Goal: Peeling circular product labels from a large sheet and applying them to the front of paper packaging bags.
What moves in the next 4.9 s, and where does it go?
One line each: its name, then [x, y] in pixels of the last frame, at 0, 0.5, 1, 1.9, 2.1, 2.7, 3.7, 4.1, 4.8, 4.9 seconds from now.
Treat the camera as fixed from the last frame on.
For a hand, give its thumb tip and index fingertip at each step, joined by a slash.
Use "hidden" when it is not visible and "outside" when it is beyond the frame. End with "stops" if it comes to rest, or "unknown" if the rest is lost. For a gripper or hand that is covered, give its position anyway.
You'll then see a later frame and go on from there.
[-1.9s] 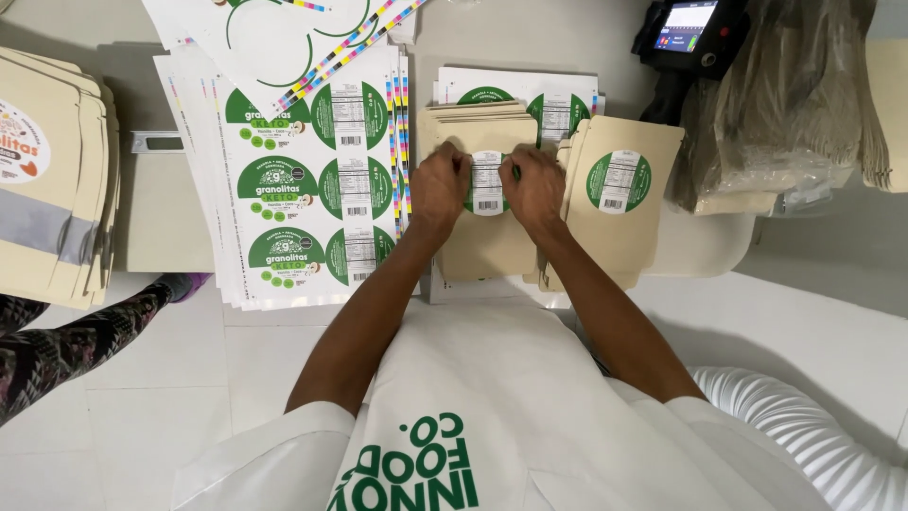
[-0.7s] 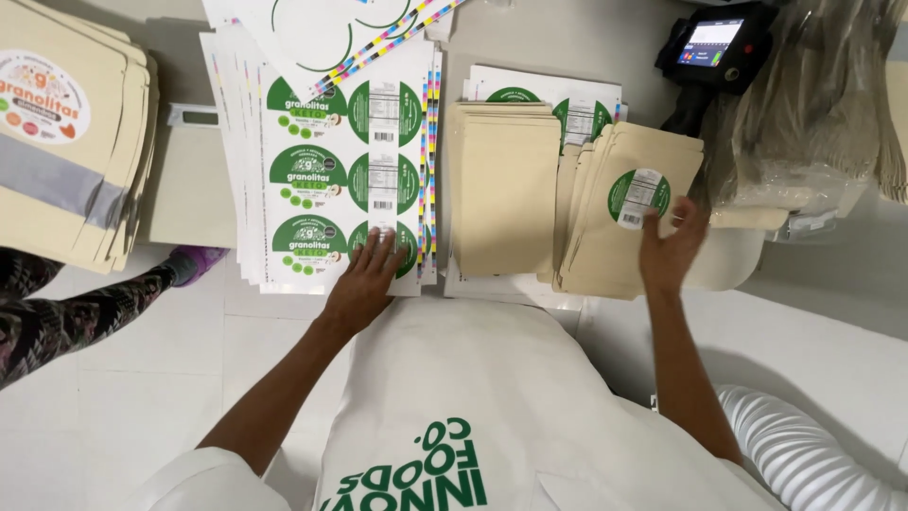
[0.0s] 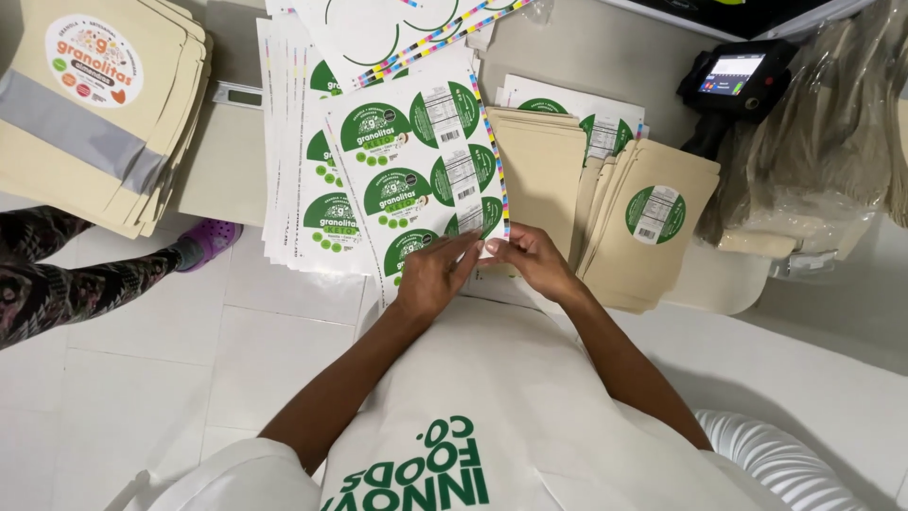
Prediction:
white sheet of green labels: [423, 177] [420, 169] [441, 161] [488, 162] [495, 169] [496, 162] [478, 80] outside stops
round green nutrition label: [472, 221] [438, 207] [618, 402] stops
round green nutrition label: [463, 175] [463, 175] [463, 175] [460, 156] [474, 359] [468, 341] stops
round green nutrition label: [444, 115] [444, 115] [444, 115] [444, 115] [444, 115] [531, 99] outside [478, 110] [540, 184] [538, 183]
left hand: [479, 249]/[481, 237] [402, 205]/[408, 204] [520, 246]/[518, 208] [441, 178]/[442, 181] [444, 360]/[478, 352] [526, 132]/[539, 120] [274, 11]/[281, 14] [460, 142]/[463, 129] [526, 160]/[518, 164] [528, 159]/[518, 161]
right hand: [483, 243]/[471, 232] [497, 249]/[488, 241] [505, 203]/[501, 191] [548, 217]/[542, 211] [560, 152]/[558, 154] [532, 140]/[528, 133] [546, 74]/[539, 60] [539, 84]/[506, 127] [565, 165]/[562, 189] [562, 162]/[561, 186]

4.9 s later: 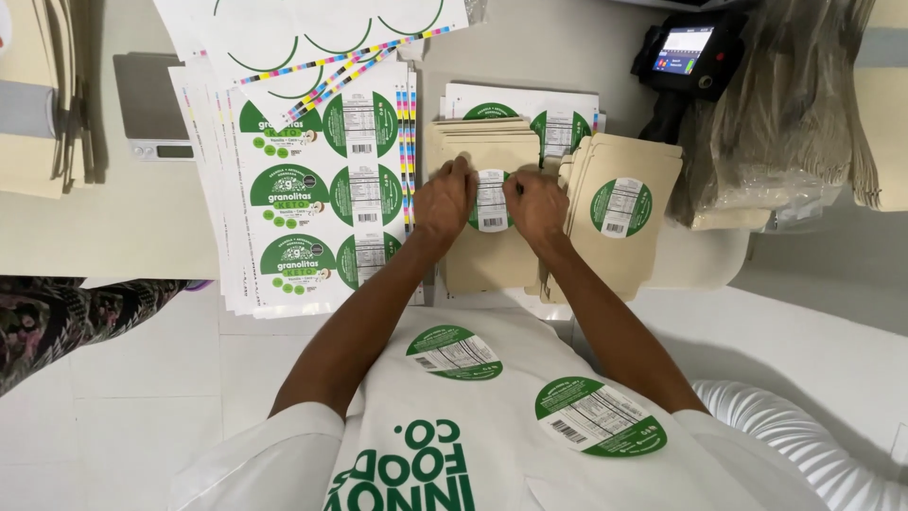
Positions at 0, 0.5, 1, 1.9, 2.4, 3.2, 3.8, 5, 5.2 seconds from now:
kraft paper bag: [491, 223] [491, 215] [616, 204] [622, 207] [622, 207] hidden hidden hidden hidden
kraft paper bag: hidden hidden [493, 215] [493, 215] [493, 215] [617, 207] [638, 215] stops
kraft paper bag: hidden hidden hidden hidden hidden [492, 215] [492, 215] [504, 219] [599, 198]
round green nutrition label: [600, 417] [600, 417] [600, 417] [600, 417] [600, 417] [600, 437] [494, 217] [502, 210] [598, 190]
round green nutrition label: [454, 352] [454, 352] [460, 370] [489, 194] [485, 194] [619, 186] [623, 193] [623, 193] hidden
round green nutrition label: [491, 200] [492, 197] [616, 190] [623, 193] [623, 193] hidden hidden hidden hidden
left hand: [475, 177]/[467, 179] [458, 166]/[458, 145] [482, 340]/[472, 344] [476, 172]/[471, 172] [456, 162]/[448, 136] [596, 420]/[589, 417] [475, 191]/[468, 190] [452, 186]/[451, 168] [407, 295]/[410, 223]
right hand: [512, 175]/[515, 198] [471, 246]/[459, 218] [649, 228]/[656, 224] [515, 168]/[522, 185] [498, 176]/[511, 157] [656, 225]/[674, 218] [522, 192]/[518, 207] [549, 228]/[549, 231] [640, 224]/[645, 216]

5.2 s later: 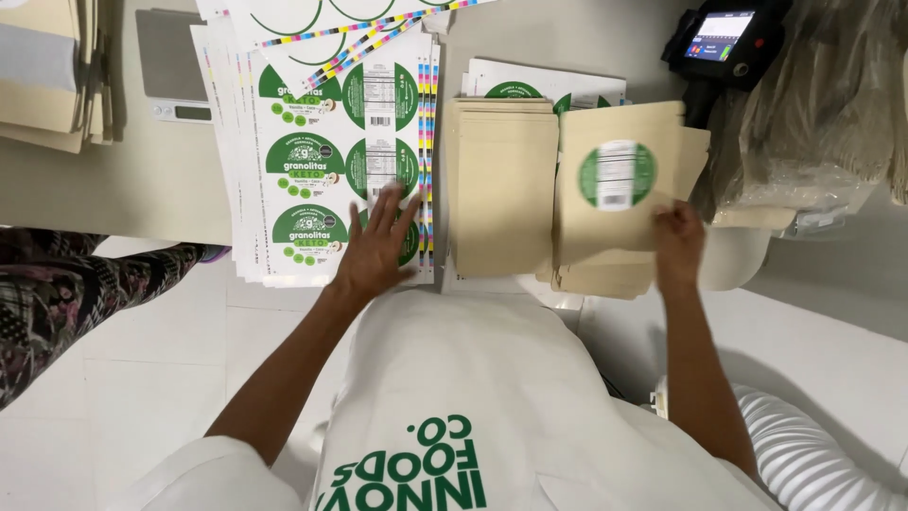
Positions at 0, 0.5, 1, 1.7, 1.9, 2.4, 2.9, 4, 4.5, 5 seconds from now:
kraft paper bag: [617, 182] [630, 199] stops
white sheet of green labels: [342, 165] [345, 178] [367, 181] [433, 168] [431, 168] [449, 170] [455, 173] [398, 161] outside outside
round green nutrition label: [616, 175] [633, 185] stops
round green nutrition label: [386, 236] [384, 246] [420, 231] [545, 271] [580, 423] [597, 392] stops
round green nutrition label: [380, 166] [380, 166] [380, 166] [380, 166] [380, 166] [473, 167] [451, 409] [453, 370] stops
round green nutrition label: [379, 97] [379, 97] [379, 97] [379, 97] [379, 97] [379, 97] [379, 97] [394, 82] [179, 70] [490, 211]
left hand: [414, 270]/[422, 196] [397, 291]/[411, 252] [443, 271]/[438, 250] [497, 328]/[499, 305] [513, 439]/[547, 415] [464, 205]/[466, 195] [340, 486]/[434, 435] [403, 129]/[406, 121] [153, 116]/[153, 106] [488, 231]/[463, 159]
right hand: [657, 213]/[662, 205] [474, 245]/[476, 242] [438, 261]/[429, 251] [565, 233]/[553, 226] [508, 196]/[511, 183] [491, 212]/[484, 195] [528, 175]/[516, 164] [451, 156]/[440, 150] [450, 2]/[451, 9] [513, 173]/[505, 195]

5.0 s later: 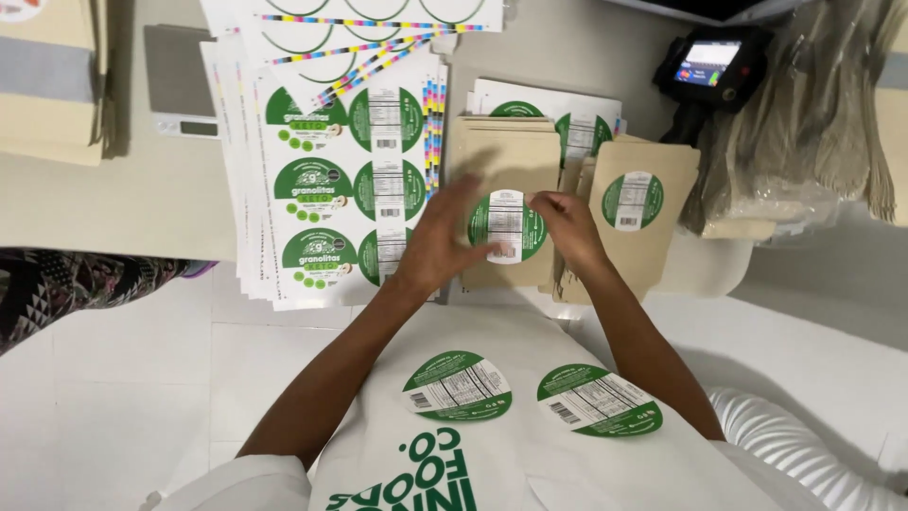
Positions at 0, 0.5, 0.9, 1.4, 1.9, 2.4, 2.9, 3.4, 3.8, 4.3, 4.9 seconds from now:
kraft paper bag: [508, 209] [508, 209] [508, 209] [527, 220] [639, 210] [639, 210] [639, 210] hidden hidden hidden hidden
kraft paper bag: hidden hidden hidden hidden [529, 203] [529, 203] [526, 204] [623, 198] [653, 201] stops
round green nutrition label: [599, 400] [599, 400] [599, 400] [599, 400] [599, 400] [599, 400] [599, 400] [599, 400] [569, 266] [520, 188] [523, 189]
round green nutrition label: [457, 386] [457, 386] [457, 386] [457, 386] [466, 252] [506, 199] [507, 197] [619, 188] [654, 188] stops
round green nutrition label: [506, 227] [517, 201] [510, 197] [530, 210] [637, 194] [637, 194] [637, 194] hidden hidden hidden hidden
left hand: [508, 247]/[484, 179] [502, 180]/[491, 188] [478, 161]/[481, 136] [501, 174]/[500, 153] [479, 225]/[475, 217] [502, 172]/[497, 175] [483, 157]/[485, 137] [620, 320]/[618, 325] [561, 229]/[562, 207] [495, 168]/[494, 160] [486, 160]/[487, 144]
right hand: [529, 191]/[521, 212] [536, 172]/[538, 182] [521, 175]/[533, 160] [565, 233]/[570, 231] [609, 201]/[586, 210] [540, 169]/[545, 192] [487, 235]/[485, 204] [654, 224]/[664, 217] [631, 193]/[588, 212] [535, 160]/[540, 179] [515, 243]/[516, 217]

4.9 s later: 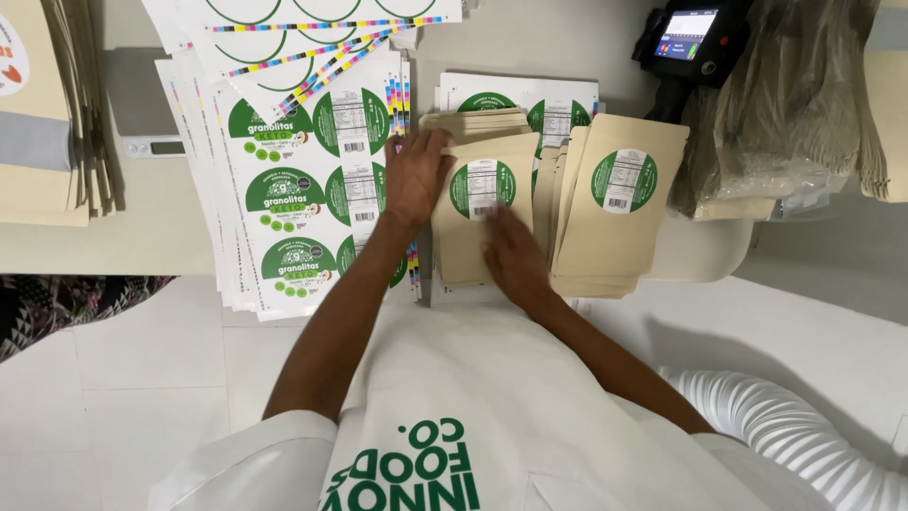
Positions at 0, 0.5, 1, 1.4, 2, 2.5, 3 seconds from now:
kraft paper bag: [484, 209] [625, 195] [619, 221] stops
white sheet of green labels: [322, 192] [319, 196] [352, 201] [389, 182] [420, 195] [431, 205] [463, 190]
round green nutrition label: [482, 189] [631, 179] [621, 209] stops
round green nutrition label: [366, 260] [369, 263] [407, 248] [423, 240] [553, 443] stops
round green nutrition label: [359, 193] [359, 193] [359, 193] [359, 193] [359, 193] [454, 214] [406, 404]
left hand: [450, 159]/[449, 143] [386, 308]/[389, 234] [430, 290]/[417, 265] [424, 263]/[427, 256] [489, 438]/[535, 412] [460, 244]/[469, 233] [384, 406]/[401, 411]
right hand: [486, 243]/[484, 216] [667, 212]/[697, 205] [429, 273]/[419, 268] [435, 276]/[429, 267] [474, 238]/[473, 224] [461, 249]/[459, 237] [532, 207]/[528, 198]

